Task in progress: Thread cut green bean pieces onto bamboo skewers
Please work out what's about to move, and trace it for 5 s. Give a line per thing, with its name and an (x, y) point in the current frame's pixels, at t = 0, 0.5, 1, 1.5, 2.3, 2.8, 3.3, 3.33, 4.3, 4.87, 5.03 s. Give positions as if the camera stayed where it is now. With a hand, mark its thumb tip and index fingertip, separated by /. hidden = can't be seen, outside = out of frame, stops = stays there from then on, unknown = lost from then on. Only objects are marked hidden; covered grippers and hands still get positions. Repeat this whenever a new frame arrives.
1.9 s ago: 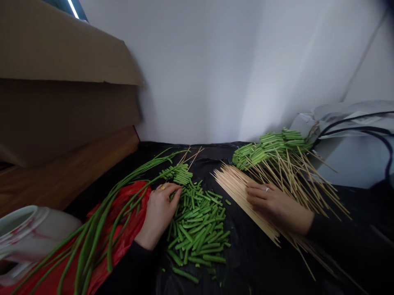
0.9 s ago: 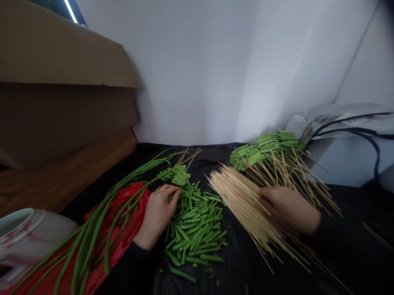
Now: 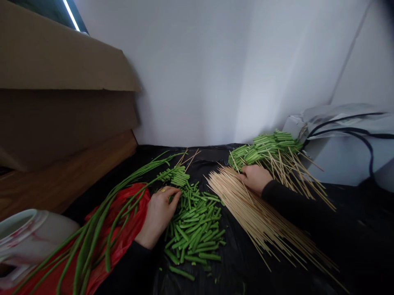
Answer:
bamboo skewer: hidden (233, 179) (229, 192) (213, 194) (208, 206) stops
green bean piece: hidden hidden hidden hidden (189, 196) (192, 201) (194, 202) (194, 202) (198, 203) (193, 199) (194, 199)
left hand: (180, 193)/(182, 194) (182, 195)/(184, 195) (196, 217)/(188, 220) (192, 235)/(193, 235) (190, 197)/(191, 195) (194, 200)/(195, 199) (195, 202)/(197, 201) (195, 202)/(197, 201) (199, 203)/(200, 202) (195, 197)/(194, 197) (195, 197)/(194, 198)
right hand: (240, 174)/(246, 176) (246, 172)/(242, 179) (241, 195)/(238, 200) (229, 201)/(219, 193) (223, 215)/(213, 204) stops

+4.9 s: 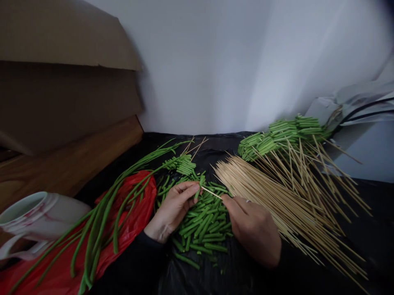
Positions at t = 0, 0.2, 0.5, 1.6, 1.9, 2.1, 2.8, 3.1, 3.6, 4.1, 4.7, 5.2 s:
bamboo skewer: (217, 196) (217, 197) (216, 198) (217, 185) (218, 184) (216, 184) (217, 184) (213, 194) (214, 193) (214, 194) (214, 195) (212, 197)
green bean piece: (199, 188) (199, 189) (209, 193) (226, 191) (226, 191) (225, 192) (227, 191) (222, 197) (223, 196) (222, 198) (222, 199) (219, 201)
green bean piece: hidden hidden hidden hidden hidden hidden hidden (186, 181) (190, 182) (193, 182) (196, 183) (202, 190)
left hand: (200, 186)/(199, 187) (201, 187)/(200, 188) (209, 193)/(208, 195) (205, 201)/(202, 202) (207, 220)/(199, 214) (205, 218)/(200, 216) (198, 190)/(195, 188) (187, 180)/(188, 178) (191, 183)/(192, 182) (192, 184)/(192, 184) (196, 186)/(196, 188) (203, 191)/(204, 195)
right hand: (231, 207)/(221, 197) (231, 207)/(221, 198) (228, 208)/(219, 200) (238, 199)/(230, 194) (237, 197)/(229, 193) (236, 198)/(229, 193) (237, 199)/(229, 194) (234, 207)/(223, 199) (234, 206)/(224, 198) (234, 207)/(224, 198) (232, 209)/(223, 205) (231, 209)/(220, 206)

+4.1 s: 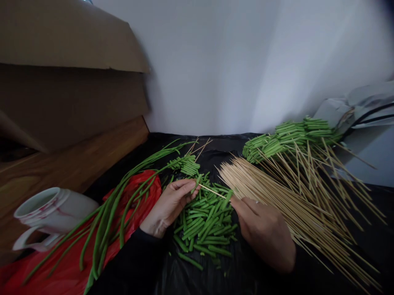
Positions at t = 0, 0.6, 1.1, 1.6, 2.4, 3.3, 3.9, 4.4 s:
bamboo skewer: (219, 195) (219, 196) (217, 198) (209, 195) (219, 188) (218, 189) (216, 193) (216, 193)
green bean piece: (198, 182) (201, 184) (207, 190) (217, 201) (227, 194) (227, 194) stops
left hand: (197, 184)/(197, 184) (201, 187)/(201, 188) (208, 192)/(209, 196) (218, 202)/(218, 200) (222, 215)/(220, 206) (196, 185)/(197, 180) (197, 183)/(199, 180) (199, 184)/(200, 183)
right hand: (240, 208)/(229, 199) (237, 210)/(228, 206) (236, 211)/(225, 207) (230, 211)/(221, 211) (241, 203)/(233, 198) (241, 206)/(231, 199) (238, 208)/(229, 201) (238, 208)/(229, 201)

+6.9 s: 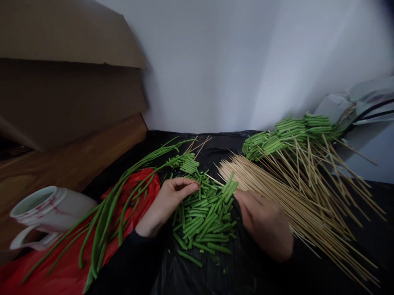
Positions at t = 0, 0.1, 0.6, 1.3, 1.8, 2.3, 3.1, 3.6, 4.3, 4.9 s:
bamboo skewer: (219, 183) (218, 183) (218, 183) (214, 188) (213, 190) stops
green bean piece: (231, 191) (231, 191) (231, 192) (229, 195) (227, 197) stops
green bean piece: (229, 189) (228, 190) (228, 190) (226, 193) (224, 195) stops
green bean piece: (227, 184) (227, 185) (226, 185) (223, 189) (221, 191) stops
green bean piece: hidden hidden hidden (193, 181) (195, 182) (198, 185) (195, 182) (194, 181) (199, 179) (205, 181)
left hand: (200, 186)/(200, 186) (200, 190)/(199, 191) (200, 205)/(199, 204) (195, 184)/(198, 180) (196, 184)/(200, 181) (199, 186)/(200, 192) (196, 183)/(196, 178) (196, 183)/(195, 178) (200, 184)/(198, 179) (207, 187)/(206, 191)
right hand: (242, 200)/(233, 196) (243, 200)/(233, 195) (241, 199)/(232, 194) (239, 205)/(229, 198) (237, 207)/(228, 200) (234, 208)/(226, 203) stops

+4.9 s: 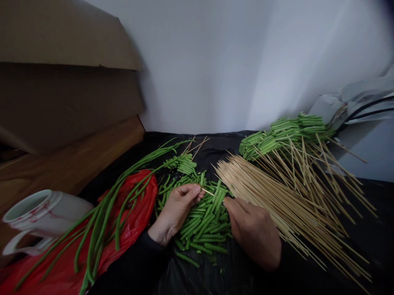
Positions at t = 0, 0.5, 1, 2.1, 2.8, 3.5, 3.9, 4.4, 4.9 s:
bamboo skewer: (210, 193) (201, 191) (215, 179) (211, 185) (207, 190) (207, 193) (207, 194) (204, 195) (200, 193)
green bean piece: (221, 199) (218, 202) (230, 189) (227, 193) (223, 197) (223, 199) (223, 201) (220, 202) (218, 203)
green bean piece: (218, 197) (215, 199) (228, 187) (224, 191) (221, 195) (220, 197) (220, 199) (217, 200) (215, 201)
green bean piece: (216, 193) (213, 195) (227, 182) (223, 187) (218, 192) (217, 194) (217, 195) (215, 197) (213, 197)
green bean piece: (202, 182) (211, 190) (224, 181) (219, 185) (215, 190) (214, 193) (214, 193) (212, 194) (210, 194)
green bean piece: hidden hidden hidden hidden (191, 188) (191, 194) (193, 195) (201, 202) (203, 204)
left hand: (203, 188)/(202, 192) (210, 197)/(209, 199) (195, 188)/(196, 186) (195, 187)/(191, 183) (194, 185)/(194, 182) (197, 189)/(197, 187) (199, 191)/(197, 189) (205, 196)/(203, 196) (209, 200)/(206, 198)
right hand: (233, 208)/(224, 205) (229, 209)/(221, 206) (241, 197)/(233, 195) (237, 202)/(229, 198) (233, 207)/(225, 202) (232, 209)/(224, 207) (233, 209)/(225, 213) (232, 210)/(224, 214) (227, 210)/(220, 213)

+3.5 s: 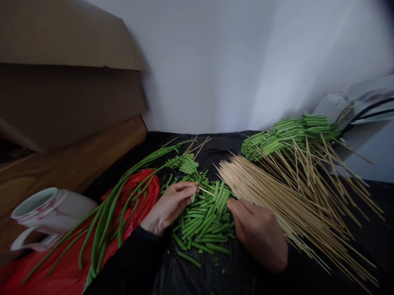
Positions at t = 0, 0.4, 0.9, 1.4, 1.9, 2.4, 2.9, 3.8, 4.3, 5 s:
bamboo skewer: (209, 193) (209, 194) (206, 195) (201, 193) (218, 174) (219, 175) (221, 172) (209, 187) stops
green bean piece: (225, 199) (225, 201) (222, 202) (220, 203) (235, 186) (235, 185) (237, 184) (226, 196) stops
green bean piece: (222, 197) (221, 199) (219, 200) (217, 201) (232, 183) (232, 183) (234, 181) (223, 194) stops
green bean piece: (219, 194) (219, 195) (217, 197) (214, 197) (230, 180) (230, 179) (233, 177) (221, 190) stops
green bean piece: (216, 193) (216, 193) (213, 194) (212, 194) (228, 178) (228, 177) (230, 175) (218, 188) stops
green bean piece: (193, 193) (195, 195) (202, 201) (205, 204) (223, 183) (223, 182) (226, 180) (214, 194) stops
green bean piece: hidden hidden hidden hidden hidden hidden (206, 173) (197, 178) (199, 177) (203, 173)
left hand: (199, 189)/(198, 187) (200, 190)/(199, 189) (206, 196)/(205, 196) (211, 200)/(208, 198) (202, 188)/(203, 185) (208, 188)/(212, 185) (206, 176)/(206, 175) (197, 179)/(197, 173) (200, 181)/(198, 176) (203, 181)/(201, 182)
right hand: (234, 209)/(226, 207) (235, 209)/(227, 213) (234, 211)/(226, 214) (229, 211)/(222, 213) (243, 194)/(238, 194) (245, 193)/(238, 193) (248, 193)/(239, 191) (235, 205)/(228, 203) (236, 206)/(229, 206) (236, 204)/(231, 208)

